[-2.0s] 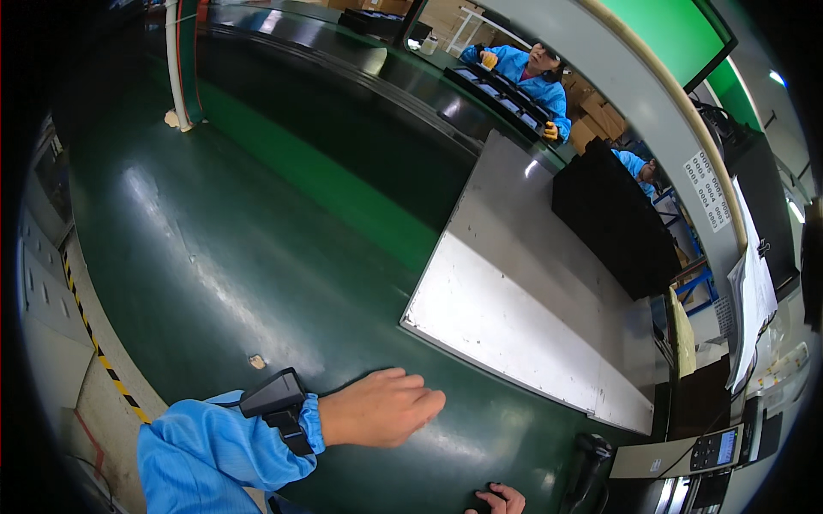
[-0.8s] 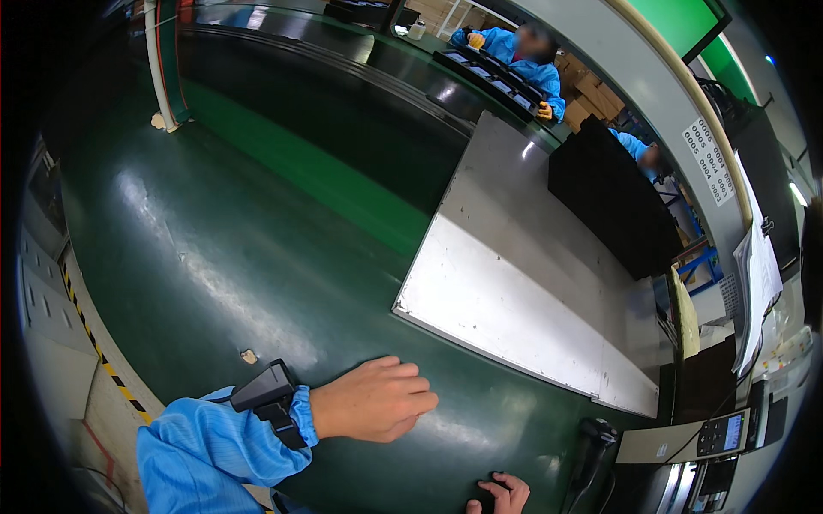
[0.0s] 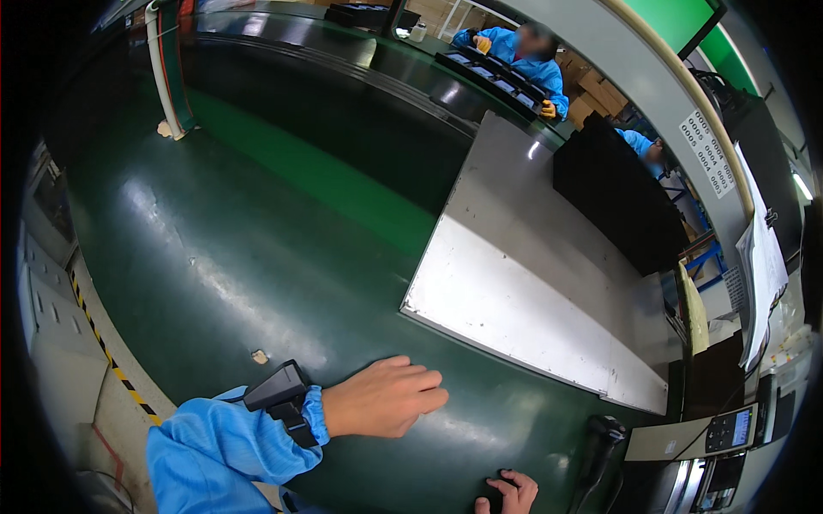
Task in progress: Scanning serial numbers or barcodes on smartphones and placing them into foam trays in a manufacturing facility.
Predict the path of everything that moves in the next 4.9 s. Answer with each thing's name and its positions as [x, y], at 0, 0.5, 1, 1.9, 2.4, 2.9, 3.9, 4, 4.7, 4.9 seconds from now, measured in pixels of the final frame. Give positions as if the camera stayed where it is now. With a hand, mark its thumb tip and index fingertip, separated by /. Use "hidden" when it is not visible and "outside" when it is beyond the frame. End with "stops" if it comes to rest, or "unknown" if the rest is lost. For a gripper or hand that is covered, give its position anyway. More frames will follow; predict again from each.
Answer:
left hand: [416, 406]/[420, 407] [423, 409]/[426, 407] [425, 412]/[424, 409] [426, 406]/[429, 401] [433, 423]/[423, 414] [441, 406]/[435, 400] [447, 357]/[463, 381] [479, 400]/[479, 394] [479, 411]/[491, 408] [473, 430]/[482, 427]
right hand: [484, 500]/[495, 481] [483, 500]/[495, 482] [483, 501]/[495, 483] [486, 497]/[497, 478] [485, 501]/[496, 482] [486, 498]/[497, 478] [503, 399]/[499, 390] [501, 401]/[499, 391] [523, 383]/[511, 377] [528, 380]/[512, 371]

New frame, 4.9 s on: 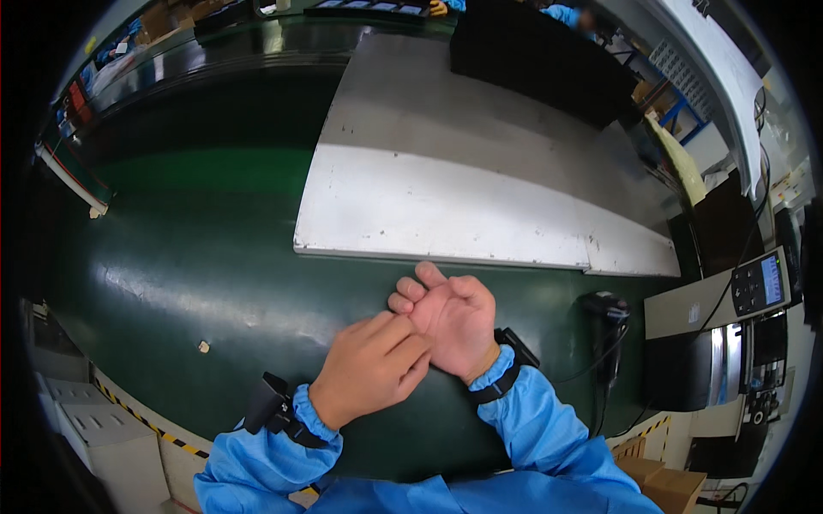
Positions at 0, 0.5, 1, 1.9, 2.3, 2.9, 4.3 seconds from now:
left hand: [417, 354]/[421, 349] [428, 352]/[423, 350] [433, 348]/[424, 345] [421, 357]/[413, 355] [425, 354]/[416, 354] [434, 366]/[444, 358] [448, 371]/[459, 359]
right hand: [457, 279]/[430, 275] [454, 288]/[422, 287] [451, 286]/[431, 292] [433, 289]/[409, 297] [443, 285]/[418, 294] [441, 274]/[419, 287] [448, 280]/[428, 294]

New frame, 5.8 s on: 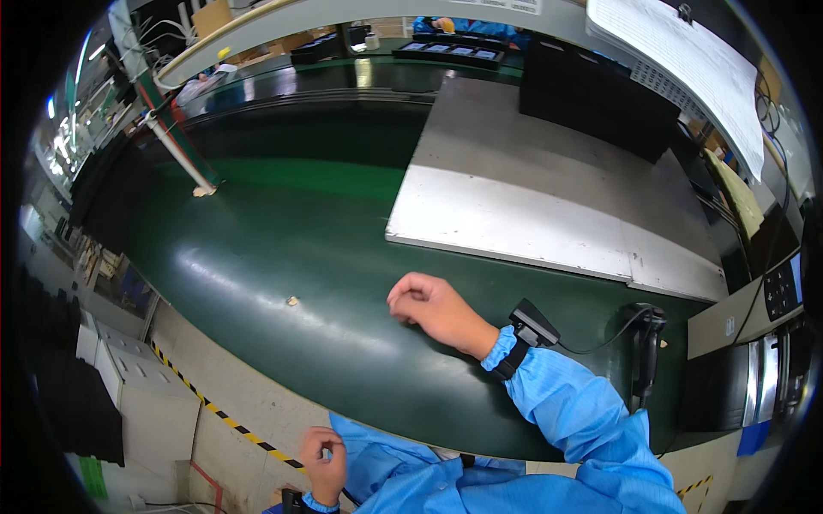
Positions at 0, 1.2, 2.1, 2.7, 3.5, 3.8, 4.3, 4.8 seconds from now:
wide black foam tray: hidden hidden [125, 201] [132, 179] [129, 220] [145, 217] [135, 234] [124, 253]
light blue smartphone: hidden hidden [131, 159] [140, 144] [131, 173] [140, 172] [135, 185] [128, 190]
light blue smartphone: hidden hidden [123, 177] [134, 158] [124, 196] [136, 199] [131, 210] [122, 221]
left hand: [344, 440]/[344, 439] [291, 472]/[294, 472] [185, 387]/[190, 390] [145, 378]/[150, 381] [71, 267]/[77, 267] [76, 247]/[85, 249] [73, 246]/[88, 245] [77, 265]/[99, 258]
right hand: [396, 303]/[395, 306] [283, 339]/[278, 276] [218, 295]/[237, 295] [107, 167]/[116, 178] [108, 190]/[121, 185] [126, 195]/[140, 190] [131, 227]/[140, 228] [107, 269]/[125, 260]

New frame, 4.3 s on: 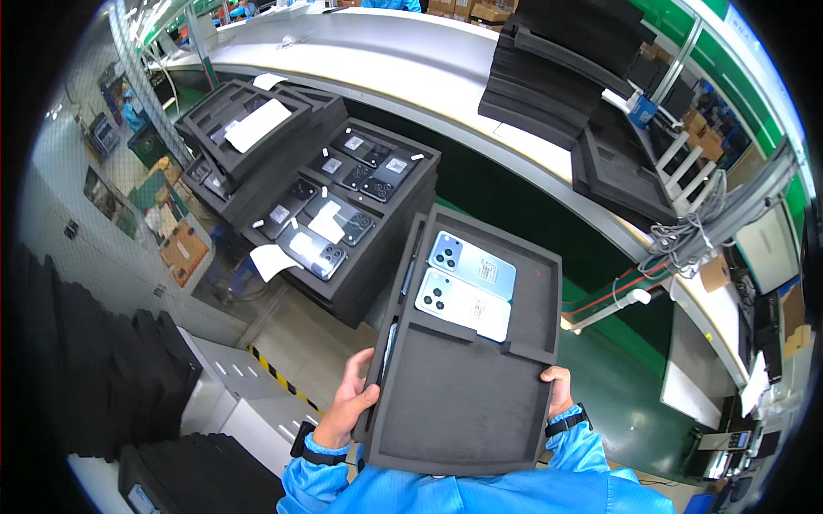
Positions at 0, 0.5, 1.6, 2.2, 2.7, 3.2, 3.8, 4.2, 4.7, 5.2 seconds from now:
wide black foam tray: [473, 344] [527, 402] [433, 323] [453, 309] [455, 312] [454, 313] [459, 306] stops
wide black foam tray: [401, 328] [464, 359] hidden hidden hidden hidden hidden hidden hidden hidden
long foam tray with short dividers: [624, 167] [624, 167] [624, 167] [627, 156] [632, 161] [645, 286] [550, 424] [577, 386] stops
light blue smartphone: [472, 266] [550, 329] [432, 276] [454, 262] [458, 264] [457, 263] [456, 260] [456, 260] [444, 261] [571, 359]
light blue smartphone: [463, 305] [529, 364] [420, 303] [441, 288] [447, 289] [444, 291] [441, 284] [441, 284] [438, 287] [454, 286]
left hand: [378, 386]/[374, 355] [427, 430]/[440, 395] [380, 355]/[376, 341] [396, 348]/[383, 323] [394, 354]/[387, 325] [389, 339]/[386, 325] [440, 359]/[435, 334] [437, 317]/[433, 315] [442, 284]/[449, 287] [450, 306]/[449, 301]
right hand: [542, 375]/[524, 361] [581, 445]/[572, 424] [593, 268]/[593, 256] [630, 182]/[623, 205] [650, 178]/[648, 183] [626, 438]/[631, 410] [609, 456]/[611, 458] [530, 337]/[530, 328] [451, 278]/[458, 259] [565, 379]/[573, 376]

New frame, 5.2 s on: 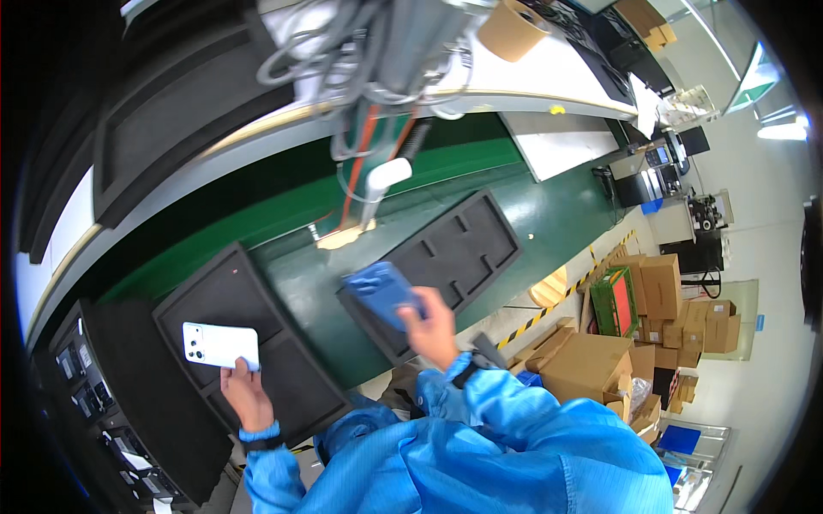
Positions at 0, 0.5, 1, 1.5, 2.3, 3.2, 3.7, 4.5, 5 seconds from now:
wide black foam tray: [251, 344] [251, 344] [251, 344] [254, 372] hidden hidden hidden hidden hidden
light blue smartphone: [385, 294] [470, 231] [485, 233] stops
light blue smartphone: [221, 346] [420, 276] [444, 265] stops
light blue smartphone: hidden hidden hidden hidden hidden [233, 336] [232, 309] [294, 317] [457, 250]
light blue smartphone: hidden hidden hidden hidden hidden [289, 408] [297, 401] [284, 409] [374, 313]
left hand: [241, 357]/[237, 349] [421, 300]/[415, 295] [316, 424]/[314, 433] [328, 422]/[333, 416] outside outside [312, 392]/[277, 387] [287, 417]/[274, 413] [359, 309]/[336, 292]
right hand: [403, 306]/[408, 292] [480, 240]/[484, 220] [364, 351]/[352, 336] [344, 390]/[332, 361] unknown

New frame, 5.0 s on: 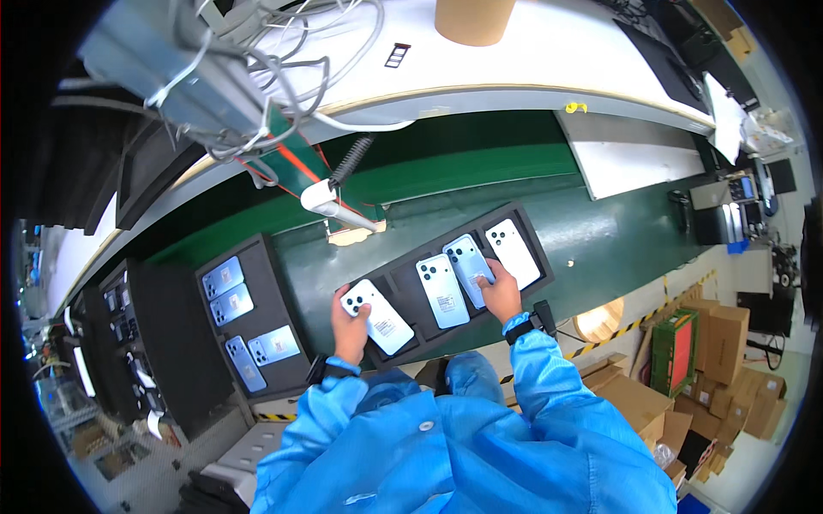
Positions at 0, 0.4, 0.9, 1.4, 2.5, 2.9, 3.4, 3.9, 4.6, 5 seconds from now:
long four-compartment foam tray: [154, 167] [154, 167] [154, 167] [118, 223] [457, 279] [453, 286] stops
light blue smartphone: [471, 270] [428, 299] [423, 305] [423, 305] hidden hidden hidden hidden hidden hidden
light blue smartphone: [246, 364] [246, 364] [246, 364] [246, 364] [246, 364] [246, 364] [251, 359] [251, 420] [353, 410] [439, 289]
light blue smartphone: [274, 344] [274, 344] [274, 344] [274, 344] [274, 344] [274, 344] [271, 339] [266, 344] [279, 336] [544, 245]
left hand: [365, 308]/[348, 288] [386, 324]/[361, 303] [123, 228]/[102, 206] [153, 331]/[127, 318] [294, 370]/[276, 368] [278, 369]/[251, 368] [273, 368]/[263, 369] [291, 429]/[258, 405] [394, 418]/[360, 408] [465, 302]/[419, 291]
right hand: [482, 280]/[488, 262] [443, 302]/[444, 282] [427, 288]/[426, 277] [388, 337]/[389, 323] [509, 306]/[507, 307] [309, 366]/[290, 340] [283, 335]/[275, 321] [279, 351]/[267, 334] [310, 363]/[293, 310] [536, 274]/[556, 244]

